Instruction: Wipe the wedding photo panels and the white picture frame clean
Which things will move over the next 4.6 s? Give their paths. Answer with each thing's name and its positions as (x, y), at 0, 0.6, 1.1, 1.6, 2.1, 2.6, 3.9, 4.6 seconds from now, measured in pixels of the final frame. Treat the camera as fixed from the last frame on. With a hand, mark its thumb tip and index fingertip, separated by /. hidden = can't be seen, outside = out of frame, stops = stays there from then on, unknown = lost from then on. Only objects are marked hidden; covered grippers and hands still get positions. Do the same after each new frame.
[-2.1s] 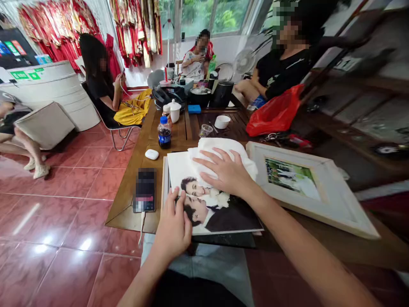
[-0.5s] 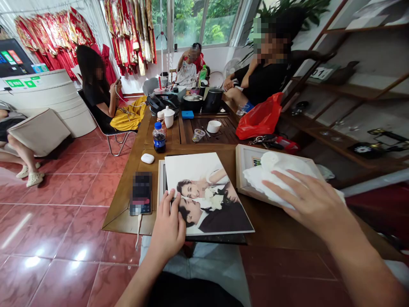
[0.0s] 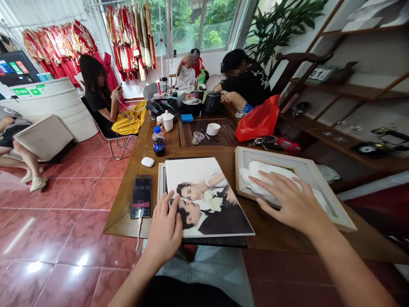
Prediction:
white cloth: (281, 185) (294, 189) (294, 189) (294, 189) (294, 189) (294, 189) (294, 189) (278, 183)
wedding photo panel with yellow stand: (204, 194) (203, 195) (201, 195) (224, 180) (245, 185) (207, 205) (202, 202) (203, 201)
left hand: (177, 215)/(181, 196) (182, 163)/(183, 158) (183, 162)/(180, 162) (191, 142)/(187, 143) (167, 151)/(172, 154) (159, 190)/(161, 191) (157, 190)/(165, 184) (158, 192)/(167, 186)
right hand: (259, 196)/(251, 179) (247, 228)/(250, 245) (244, 226)/(252, 244) (285, 227)/(282, 233) (302, 226)/(307, 209) (277, 239)/(275, 230) (262, 231)/(255, 221) (265, 193)/(267, 174)

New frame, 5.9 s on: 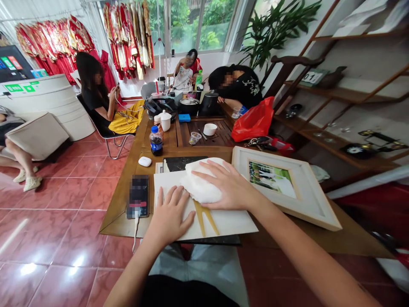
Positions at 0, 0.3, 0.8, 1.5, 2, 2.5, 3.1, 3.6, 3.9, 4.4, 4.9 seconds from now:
white cloth: (214, 179) (216, 183) (234, 221) (222, 188) (230, 205) (211, 174) (221, 203) (227, 193) (220, 177) (235, 208) (226, 182)
left hand: (194, 212)/(189, 193) (194, 211)/(186, 191) (194, 211)/(188, 189) (195, 210)/(188, 189) (188, 207)/(189, 190) stops
right hand: (203, 203)/(193, 173) (212, 208)/(197, 180) (240, 250)/(211, 212) (215, 206)/(203, 183) (231, 228)/(215, 199) (201, 186)/(191, 173) (215, 233)/(195, 211) (218, 213)/(202, 194) (205, 193)/(198, 174) (229, 233)/(209, 205) (216, 200)/(205, 181)

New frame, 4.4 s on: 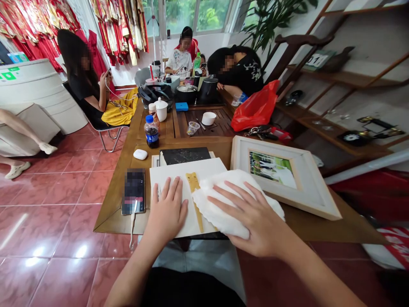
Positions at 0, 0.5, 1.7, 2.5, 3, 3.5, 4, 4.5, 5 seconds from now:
white cloth: (235, 202) (226, 174) (225, 171) (234, 194) (219, 166) (230, 199) (216, 176) (197, 174) (213, 218)
left hand: (186, 200)/(183, 181) (186, 202)/(184, 182) (186, 201)/(185, 182) (187, 201)/(184, 182) (187, 201)/(184, 182) (188, 202)/(184, 182) (176, 197)/(179, 184) (169, 194)/(174, 183) (167, 197)/(170, 179)
right hand: (227, 226)/(207, 199) (214, 193)/(203, 174) (211, 188)/(201, 171) (225, 216)/(208, 192) (208, 180)/(197, 167) (222, 230)/(202, 208) (210, 187)/(198, 171) (190, 203)/(176, 188) (219, 265)/(193, 236)

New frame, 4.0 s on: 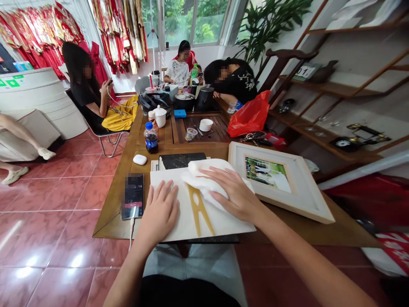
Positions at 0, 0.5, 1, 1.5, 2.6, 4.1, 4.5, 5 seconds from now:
white cloth: (214, 181) (196, 179) (212, 222) (224, 196) (217, 198) (235, 213) (205, 226) (244, 220)
left hand: (176, 202)/(179, 189) (169, 199)/(174, 188) (167, 202)/(170, 183) (170, 208)/(168, 196) (181, 208)/(185, 198) (167, 198)/(174, 182) stops
right hand: (209, 191)/(197, 176) (190, 207)/(175, 193) (219, 269)/(192, 240) (215, 229)/(200, 207) (215, 231)/(202, 203) (202, 232)/(200, 208) (175, 264)/(171, 228) (211, 239)/(206, 215)

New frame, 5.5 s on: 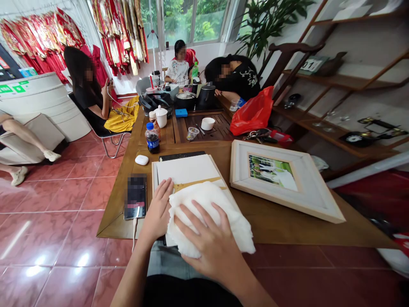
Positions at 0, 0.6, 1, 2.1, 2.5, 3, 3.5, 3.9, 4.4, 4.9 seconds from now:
white cloth: (208, 219) (237, 212) (208, 213) (209, 218) (239, 212) (210, 221) (223, 195) (219, 184) (204, 185) (225, 183)
right hand: (174, 250)/(172, 218) (203, 225)/(200, 204) (174, 236)/(174, 206) (179, 250)/(174, 218) (211, 229)/(202, 208) (181, 256)/(176, 222) (220, 208)/(212, 192) (199, 195)/(191, 184) (188, 211)/(175, 195) (206, 195)/(197, 183)

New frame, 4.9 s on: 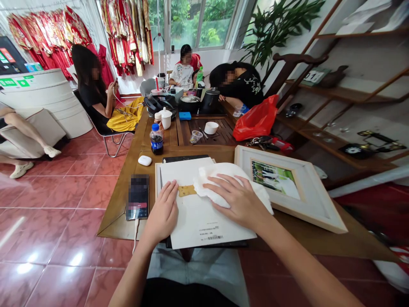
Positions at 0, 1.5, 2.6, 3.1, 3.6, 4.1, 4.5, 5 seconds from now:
white cloth: (231, 188) (205, 172) (218, 165) (223, 172) (230, 189) (245, 223) (211, 230) (247, 218)
right hand: (211, 199)/(202, 187) (187, 190)/(178, 177) (199, 179)/(191, 171) (207, 189)/(196, 181) (218, 217)/(202, 200) (230, 262)/(208, 234) (195, 285)/(177, 242) (219, 239)/(205, 216)

